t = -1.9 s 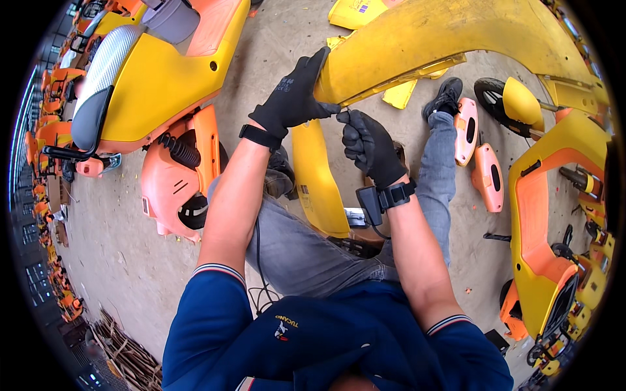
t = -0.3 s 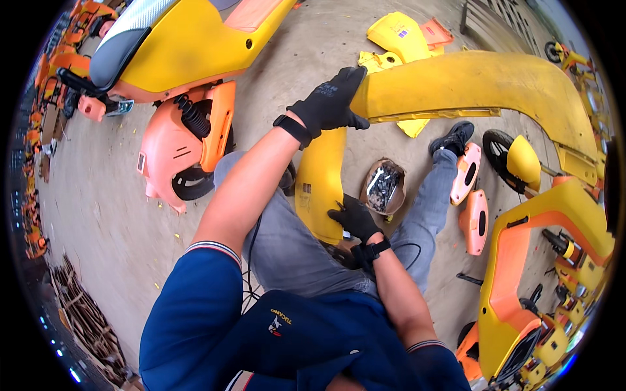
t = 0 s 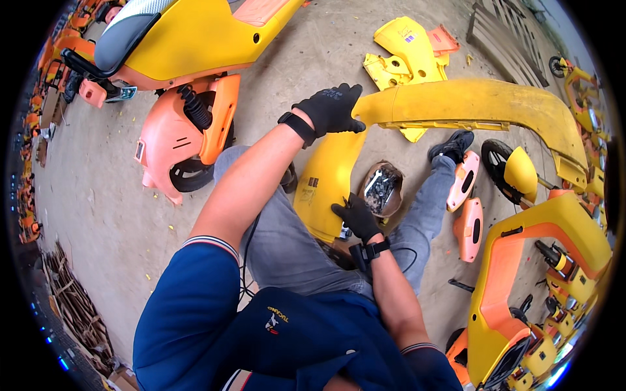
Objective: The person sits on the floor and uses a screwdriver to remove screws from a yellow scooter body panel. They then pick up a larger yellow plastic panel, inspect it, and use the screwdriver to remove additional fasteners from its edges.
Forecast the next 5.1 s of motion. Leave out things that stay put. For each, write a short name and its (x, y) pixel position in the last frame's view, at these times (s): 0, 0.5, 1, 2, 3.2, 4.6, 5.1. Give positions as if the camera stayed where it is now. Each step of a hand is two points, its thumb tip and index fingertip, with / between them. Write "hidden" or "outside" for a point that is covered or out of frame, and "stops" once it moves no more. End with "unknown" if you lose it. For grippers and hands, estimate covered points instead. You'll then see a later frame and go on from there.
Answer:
long L-shaped yellow side panel: (365, 111) (380, 120) (397, 110) (395, 142) (362, 113) (349, 104) (349, 104)
left hand: (360, 129)/(356, 89) (359, 132)/(358, 96) (364, 144)/(360, 104) (371, 151)/(371, 142) (337, 92)/(321, 84) (350, 78)/(333, 63) (350, 82)/(334, 68)
right hand: (335, 208)/(336, 198) (345, 193)/(348, 189) (365, 172)/(367, 172) (404, 133)/(393, 142) (388, 185)/(387, 187) (339, 186)/(339, 188) (353, 196)/(349, 200)

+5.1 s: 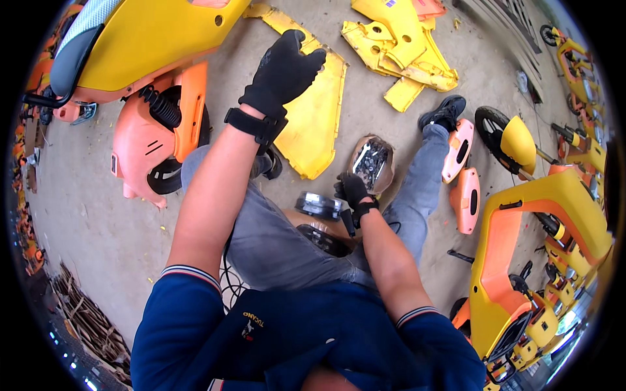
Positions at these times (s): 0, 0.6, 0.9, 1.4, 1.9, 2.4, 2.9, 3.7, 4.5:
narrow yellow trim panel: (426, 75) (426, 75) (426, 75) (426, 75) (426, 75) (426, 75) (426, 75) (426, 75) (410, 81)
left hand: (322, 56)/(302, 42) (320, 61)/(303, 44) (316, 62)/(298, 49) (319, 66)/(304, 50) (341, 63)/(322, 45) (345, 84)/(332, 62) (342, 89)/(328, 65) (349, 89)/(339, 62) (351, 85)/(342, 59)
right hand: (340, 174)/(337, 179) (358, 167)/(359, 162) (374, 147)/(367, 147) (386, 134)/(385, 136) (406, 125)/(401, 123) (400, 128)/(398, 132) (390, 137)/(396, 136) (394, 110)/(392, 112) (409, 87)/(405, 87)

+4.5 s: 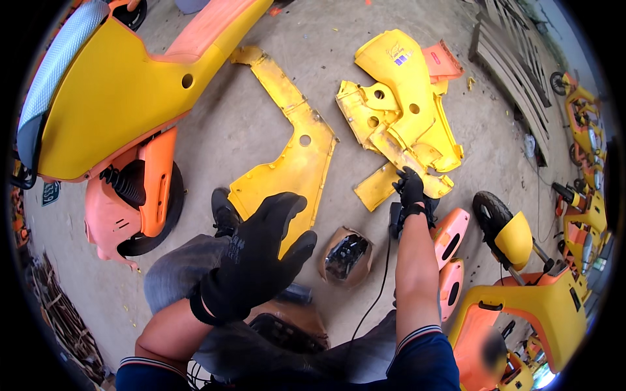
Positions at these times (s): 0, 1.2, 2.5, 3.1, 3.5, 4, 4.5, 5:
wide yellow panel with sticker: (404, 77) (406, 67) (331, 290) (311, 269) (312, 266) (302, 286) (301, 267) (310, 280)
narrow yellow trim panel: (409, 164) (403, 160) (403, 160) (403, 160) (403, 160) (403, 160) (403, 160) (409, 180)
left hand: (310, 241)/(302, 203) (327, 257)/(322, 222) (324, 292)/(287, 208) (335, 300)/(298, 244) (341, 295)/(312, 237) (293, 287)/(286, 239) (295, 273)/(288, 252) (297, 320)/(301, 251)
right hand: (407, 168)/(403, 167) (433, 99)/(435, 101) (411, 343)/(404, 318) (333, 275)/(312, 256) (424, 194)/(417, 193) (414, 195)/(410, 191) (414, 181)/(409, 180) (416, 197)/(417, 199)

